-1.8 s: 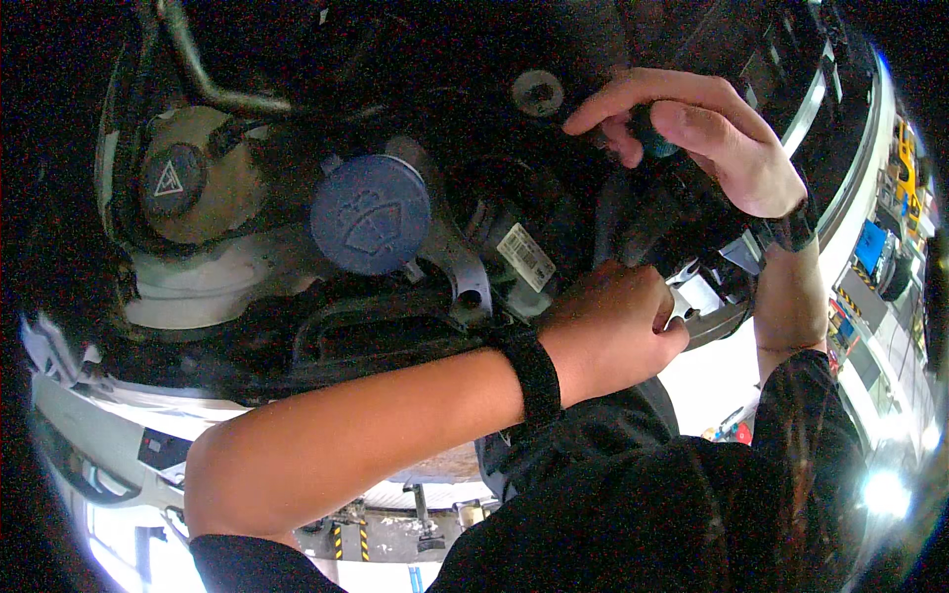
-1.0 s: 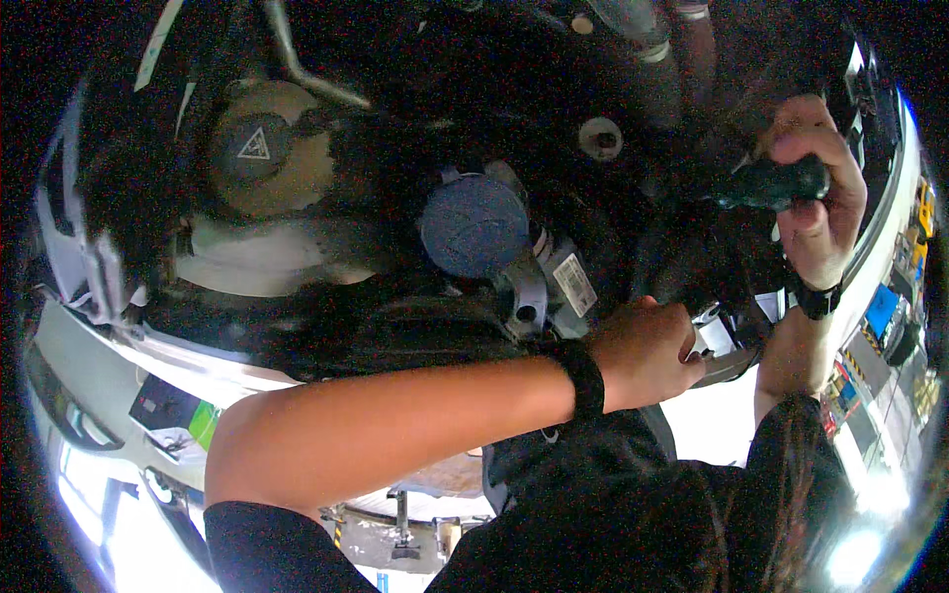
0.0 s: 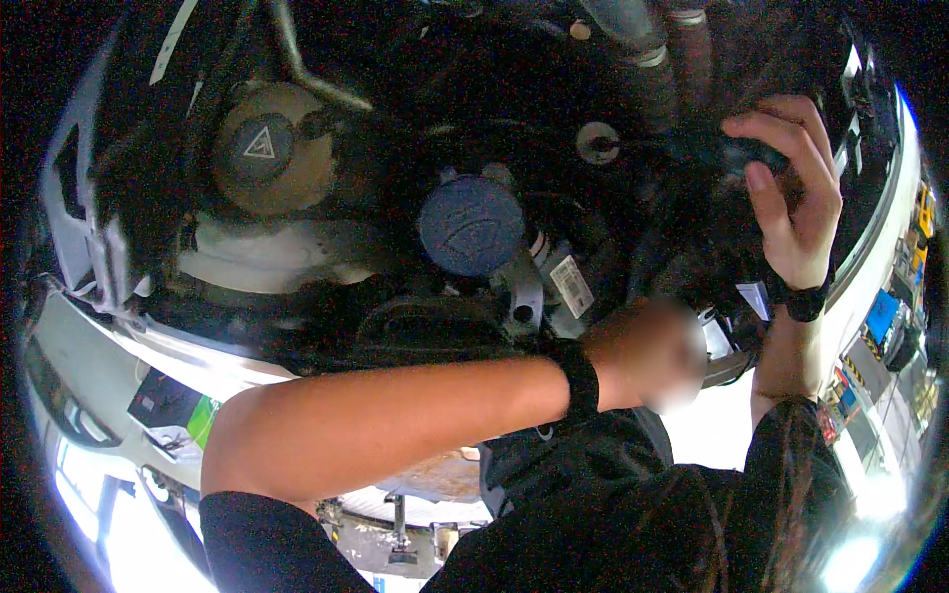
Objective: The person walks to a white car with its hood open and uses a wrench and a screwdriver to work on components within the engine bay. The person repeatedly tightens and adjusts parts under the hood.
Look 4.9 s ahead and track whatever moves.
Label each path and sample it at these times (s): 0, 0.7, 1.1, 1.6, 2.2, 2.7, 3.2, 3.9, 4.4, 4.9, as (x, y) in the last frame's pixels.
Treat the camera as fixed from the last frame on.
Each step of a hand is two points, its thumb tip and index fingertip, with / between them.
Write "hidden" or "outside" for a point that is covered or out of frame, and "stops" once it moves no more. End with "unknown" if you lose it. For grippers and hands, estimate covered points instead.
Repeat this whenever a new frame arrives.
green-handled screwdriver: (703, 150) (701, 140) (723, 36) outside outside outside outside stops
silver combination wrench: hidden hidden (718, 284) (707, 260) (699, 254) (704, 246) (721, 237) hidden hidden (721, 213)
left hand: (688, 368)/(659, 370) (689, 369)/(660, 369) (714, 331)/(694, 339) (716, 308)/(695, 316) (712, 299)/(687, 319) (721, 295)/(692, 316) (726, 290)/(702, 304) (734, 286)/(705, 308) (734, 284)/(700, 310) (733, 280)/(696, 308)
right hand: (727, 164)/(742, 123) (767, 123)/(757, 113) (812, 62)/(776, 34) outside outside outside outside outside (563, 8)/outside (563, 6)/outside

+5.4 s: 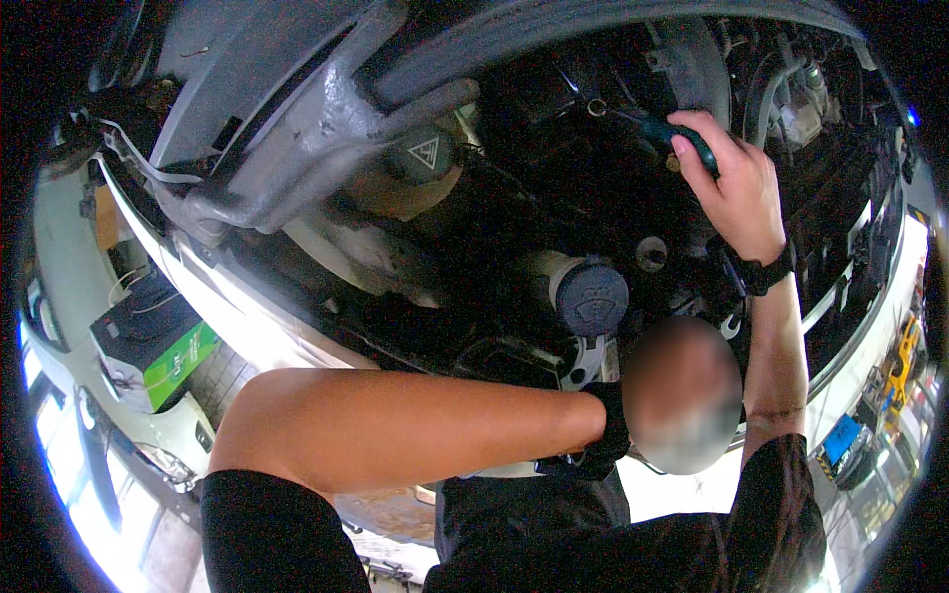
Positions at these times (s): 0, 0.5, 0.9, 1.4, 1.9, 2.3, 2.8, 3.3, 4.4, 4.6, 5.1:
green-handled screwdriver: (655, 129) (656, 129) (658, 141) (654, 137) (645, 139) (654, 133) (638, 101) (640, 101) (638, 94) stops
right hand: (674, 146)/(675, 109) (677, 146)/(684, 113) (670, 150)/(677, 126) (664, 149)/(666, 121) (646, 145)/(651, 127) (670, 134)/(676, 110) (658, 127)/(654, 94) (659, 123)/(656, 89) (664, 119)/(664, 82) stops

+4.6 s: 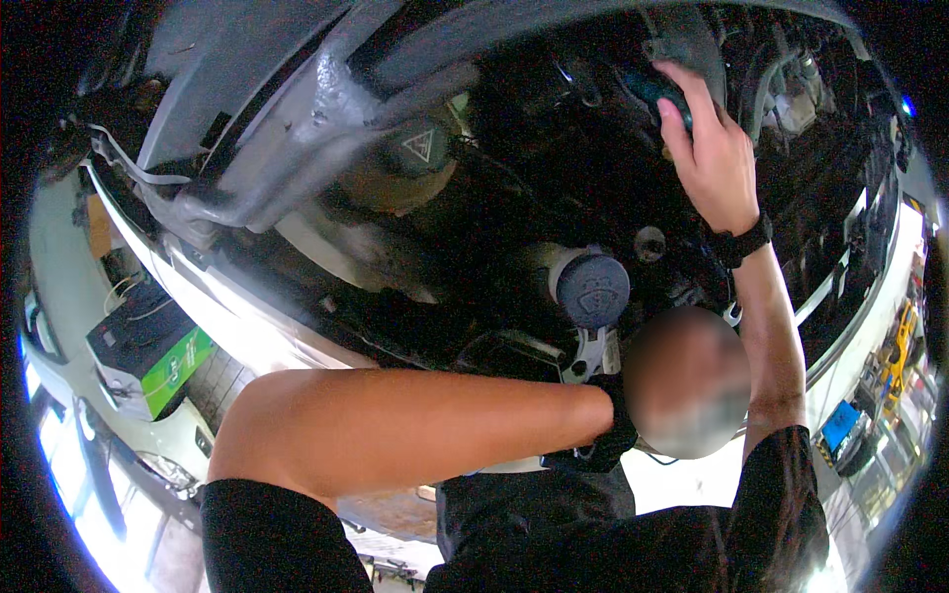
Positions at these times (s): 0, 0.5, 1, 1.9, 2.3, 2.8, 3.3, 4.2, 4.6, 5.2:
green-handled screwdriver: (635, 83) (639, 83) (639, 87) (635, 81) (642, 116) (641, 86) (663, 120) (657, 113) (656, 115) (652, 119)
silver combination wrench: (733, 317) (730, 318) (727, 319) (727, 321) (726, 319) (725, 320) (722, 322) (718, 327) stops
left hand: (731, 364)/(710, 375) (728, 368)/(699, 382) (729, 366)/(699, 380) (727, 367)/(700, 383) (729, 366)/(698, 382) (729, 364)/(702, 378) (725, 364)/(693, 380) (714, 377)/(690, 388) (720, 370)/(692, 388) (713, 377)/(695, 389)
right hand: (660, 104)/(662, 67) (659, 109)/(662, 74) (665, 109)/(666, 82) (661, 113)/(663, 74) (646, 135)/(635, 96) (658, 113)/(659, 75) (666, 136)/(674, 107) (673, 115)/(683, 89) (681, 111)/(685, 95) (652, 130)/(671, 110)

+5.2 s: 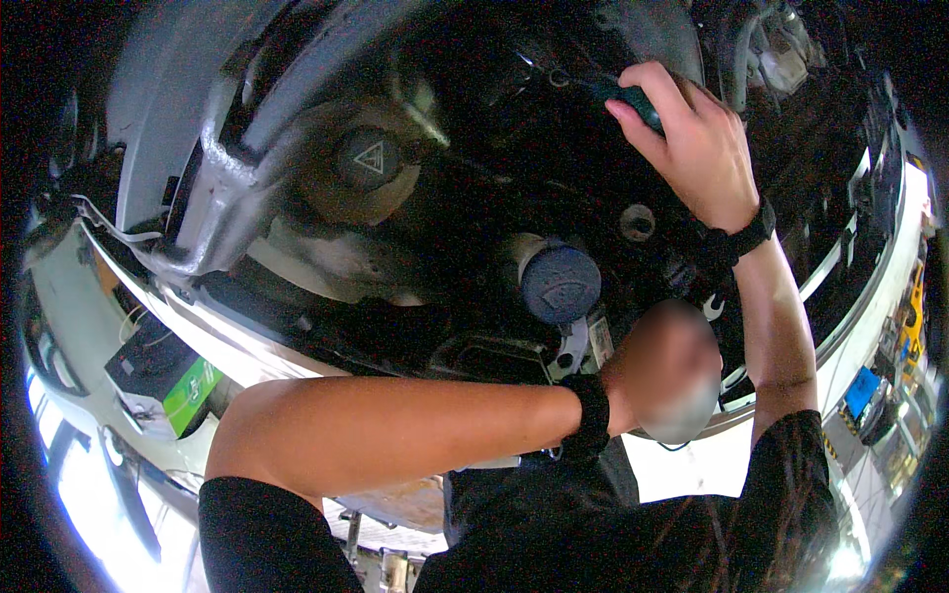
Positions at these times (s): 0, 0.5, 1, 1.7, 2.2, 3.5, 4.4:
green-handled screwdriver: (617, 93) (617, 89) (610, 92) (615, 93) (617, 93) (711, 147) (664, 321)
silver combination wrench: (710, 308) (713, 306) (714, 306) (716, 306) (717, 306) (668, 263) (647, 236)
left hand: (710, 362)/(694, 376) (713, 358)/(695, 375) (717, 359)/(698, 370) (719, 358)/(701, 370) (715, 359)/(700, 369) (703, 291)/(686, 338) (673, 255)/(686, 273)
right hand: (619, 106)/(637, 81) (648, 90)/(657, 72) (623, 105)/(623, 72) (634, 101)/(631, 47) (639, 105)/(640, 40) (701, 89)/(709, 103) (711, 332)/(687, 305)

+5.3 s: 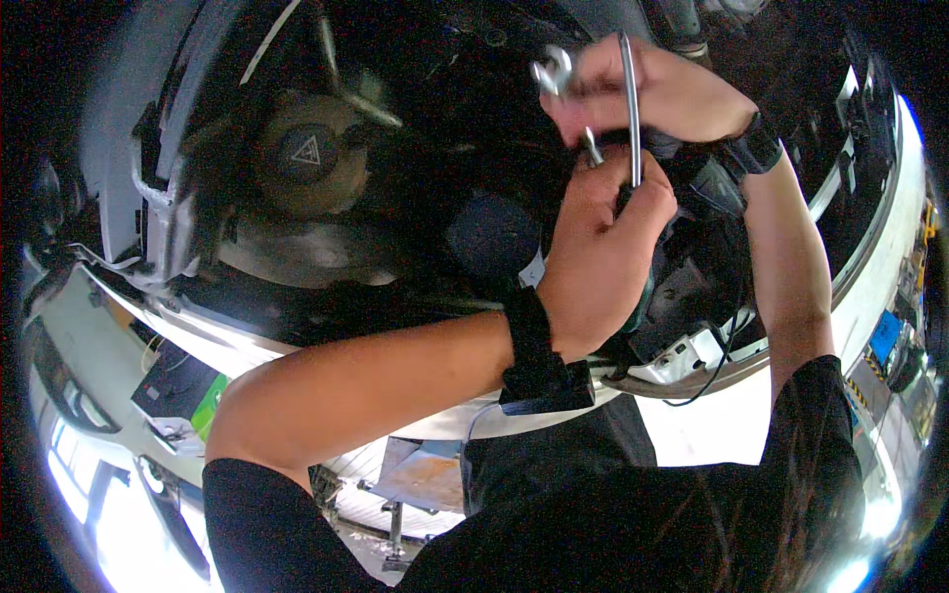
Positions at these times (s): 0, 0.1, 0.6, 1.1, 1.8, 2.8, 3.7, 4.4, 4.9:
green-handled screwdriver: (638, 185) (644, 203) (638, 217) (647, 229) (668, 258) hidden hidden hidden hidden
silver combination wrench: (575, 116) (591, 76) (639, 28) (553, 55) (543, 63) (528, 90) (523, 91) (533, 92) (526, 98)
left hand: (664, 199)/(655, 217) (669, 205)/(658, 218) (666, 223)/(656, 221) (669, 259)/(646, 184) (678, 290)/(677, 260) (683, 294)/(678, 281) stops
right hand: (561, 113)/(560, 119) (560, 40)/(548, 63) outside (585, 70)/(569, 57) (564, 73)/(534, 52) (543, 113)/(524, 91) (543, 111)/(535, 105) (539, 105)/(543, 103) (540, 107)/(536, 96)

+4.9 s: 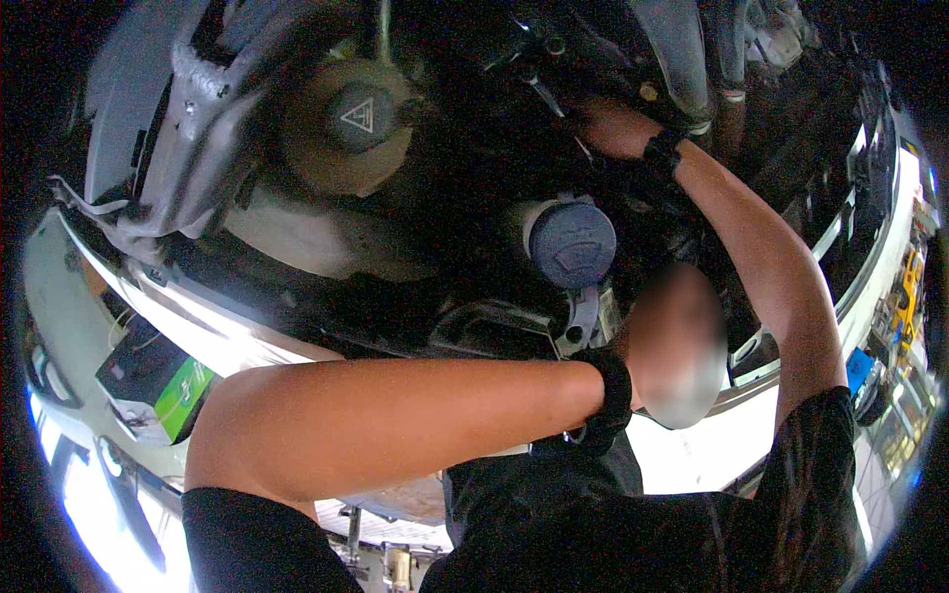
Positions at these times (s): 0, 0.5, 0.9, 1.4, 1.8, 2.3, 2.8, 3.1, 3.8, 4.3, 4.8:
silver combination wrench: (558, 113) (562, 116) (555, 126) (553, 125) (552, 120) (542, 123) (549, 98) (542, 102) (544, 97) stops
right hand: (571, 124)/(567, 113) (572, 122)/(560, 112) (557, 127)/(549, 108) (566, 130)/(553, 120) (559, 120)/(541, 109) (546, 127)/(532, 117) (563, 110)/(551, 102) (555, 116)/(535, 100) (563, 110)/(548, 97) stops

